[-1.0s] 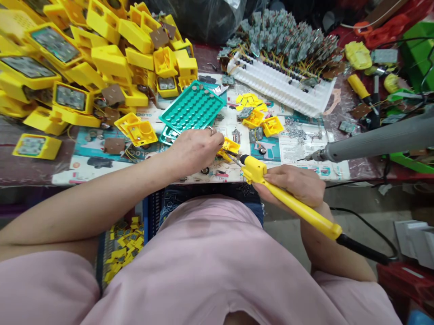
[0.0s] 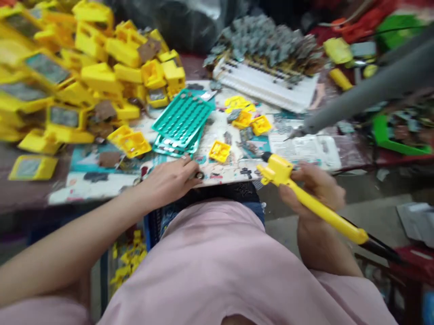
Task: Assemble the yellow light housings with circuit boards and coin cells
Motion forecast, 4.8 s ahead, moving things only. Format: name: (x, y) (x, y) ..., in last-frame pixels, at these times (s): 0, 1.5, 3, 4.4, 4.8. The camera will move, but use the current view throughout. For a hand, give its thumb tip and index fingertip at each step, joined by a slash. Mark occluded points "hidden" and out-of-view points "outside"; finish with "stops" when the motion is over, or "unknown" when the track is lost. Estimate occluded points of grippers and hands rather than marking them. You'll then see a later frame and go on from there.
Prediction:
yellow soldering iron: (307, 198) (297, 190) (244, 166) hidden (278, 194)
small yellow light housing: (220, 152) (220, 152) hidden (215, 160) (215, 162)
left hand: (196, 181)/(194, 177) (315, 10)/(310, 19) (205, 142)/(215, 144) (201, 156)/(202, 157) (206, 151)/(205, 156)
right hand: (277, 185)/(295, 167) (277, 181)/(282, 171) (216, 168)/(223, 152) unknown

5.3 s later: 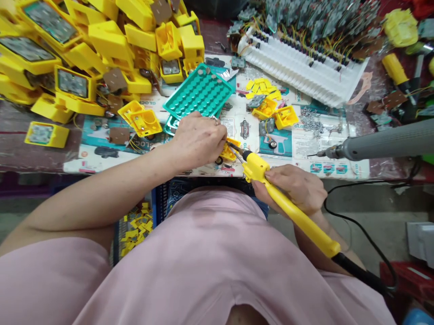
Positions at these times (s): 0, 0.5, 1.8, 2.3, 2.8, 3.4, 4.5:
yellow soldering iron: (285, 200) (297, 202) (312, 197) (320, 191) (315, 196) (297, 201) (327, 192)
left hand: (222, 137)/(217, 140) (223, 137)/(215, 140) (221, 137)/(216, 140) (222, 139)/(220, 145) (216, 143)/(218, 149) (216, 148)/(213, 152) (222, 150)/(212, 149)
right hand: (253, 180)/(264, 181) (258, 179)/(273, 177) (270, 172)/(287, 162) (277, 171)/(301, 151) (274, 181)/(291, 173) (259, 185)/(271, 186) (285, 172)/(306, 156)

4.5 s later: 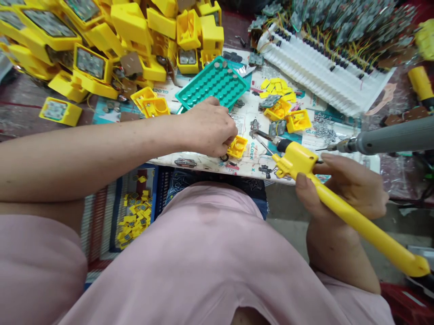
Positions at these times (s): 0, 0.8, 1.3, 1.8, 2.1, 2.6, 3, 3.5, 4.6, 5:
yellow soldering iron: (336, 202) (325, 182) (262, 156) (235, 146) (238, 149) (245, 149) (249, 153) (252, 159) (246, 155) (244, 155)
small brown and green circuit board: hidden (209, 145) (211, 145) (209, 145) (210, 147) (214, 141) (219, 142) (222, 142) (218, 145) (217, 145)
left hand: (230, 147)/(219, 145) (197, 148)/(191, 141) (201, 146)/(201, 151) (200, 142)/(204, 147) (202, 151)/(210, 145) (208, 150)/(212, 145) (217, 153)/(217, 144) (218, 148)/(222, 142) (208, 148)/(216, 145) (209, 147)/(216, 147)
right hand: (292, 177)/(319, 163) (301, 182)/(337, 146) (236, 157)/(236, 147) (211, 151)/(210, 133) (213, 151)/(215, 131) (215, 154)/(220, 138) (223, 151)/(230, 137) (225, 152)/(234, 139) (220, 155)/(225, 135) (219, 155)/(225, 133)

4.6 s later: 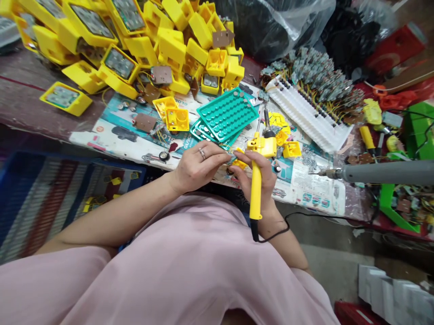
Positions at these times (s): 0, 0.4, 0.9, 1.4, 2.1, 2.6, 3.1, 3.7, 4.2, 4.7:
yellow soldering iron: (257, 172) (256, 172) (256, 172) (253, 174) (246, 170) (301, 155) (303, 167) (307, 168) (314, 193) hidden
small yellow light housing: (292, 149) (292, 149) (292, 149) (292, 149) (292, 149) (292, 148) (292, 159) (289, 159) (269, 163) (267, 162)
small brown and green circuit board: (231, 160) (231, 160) (229, 160) (230, 158) (225, 160) hidden hidden (216, 156) hidden hidden
left hand: (222, 161)/(231, 159) (223, 160)/(230, 161) (226, 159)/(233, 152) (223, 157)/(230, 156) (221, 160)/(235, 157) (281, 141)/(276, 139) (279, 143)/(275, 143) (266, 150)/(273, 151) (262, 157)/(261, 157) (265, 151)/(262, 152)
right hand: (230, 169)/(244, 153) (230, 168)/(245, 152) (229, 169)/(245, 152) (228, 171)/(242, 153) (225, 171)/(228, 156) (288, 153)/(293, 142) (284, 165)/(295, 152) (281, 169)/(297, 151) (289, 182)/(294, 176) unknown

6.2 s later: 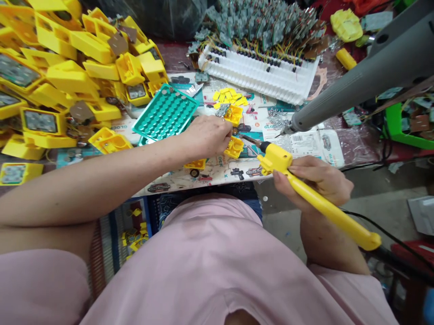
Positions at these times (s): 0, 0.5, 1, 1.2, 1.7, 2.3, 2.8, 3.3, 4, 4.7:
yellow soldering iron: (312, 194) (306, 185) (294, 175) (274, 154) (252, 112) (251, 115) (259, 147) (256, 154) (257, 163) (248, 145)
small yellow light housing: (233, 147) (233, 147) (233, 148) (233, 147) (231, 147) (168, 115) stops
small yellow light housing: (233, 115) (233, 115) (233, 115) (233, 115) (232, 115) (225, 126) (226, 139) (227, 143) (225, 144) (224, 145)
small green wired circuit board: (222, 110) (222, 110) (222, 110) (222, 110) (222, 110) (221, 126) (220, 138) (218, 138) (215, 136) (215, 144)
left hand: (226, 137)/(225, 137) (226, 136)/(224, 137) (226, 136)/(224, 137) (226, 137)/(227, 137) (222, 153)/(230, 139) (175, 117)/(166, 101) (208, 136)/(217, 135) (227, 149)/(233, 143) (204, 138)/(216, 129) (211, 139)/(215, 138)
right hand: (264, 173)/(281, 174) (272, 167)/(289, 146) (263, 166)/(290, 131) (254, 149)/(252, 131) (235, 126)/(237, 107) (229, 133)/(232, 108) (241, 150)/(241, 138) (241, 160)/(237, 146) (240, 165)/(238, 157) (226, 156)/(230, 137)

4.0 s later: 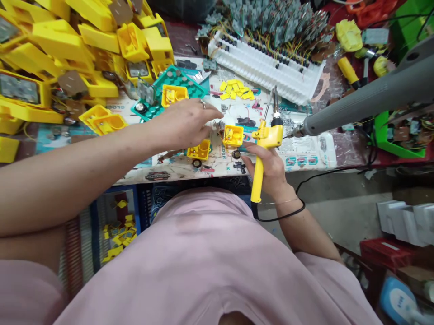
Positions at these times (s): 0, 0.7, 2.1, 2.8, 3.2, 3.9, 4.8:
yellow soldering iron: (262, 157) (253, 138) (252, 140) (256, 140) (243, 142) (250, 132) (249, 137)
small yellow light housing: (233, 135) (230, 136) (229, 138) (227, 138) (227, 141) stops
small green wired circuit board: (219, 128) (219, 136) (216, 138) (214, 135) (218, 134) (229, 127) (227, 133)
left hand: (210, 128)/(222, 120) (217, 129)/(220, 130) (217, 136)/(218, 132) (220, 127)/(220, 127) (222, 121)/(229, 123) (220, 128)/(220, 126) (219, 130)/(218, 130)
right hand: (244, 159)/(244, 149) (230, 148)/(236, 130) (231, 148)/(236, 128) (235, 146)/(239, 129) (225, 144)/(225, 131) (231, 133)/(236, 118) (228, 138)/(232, 120)

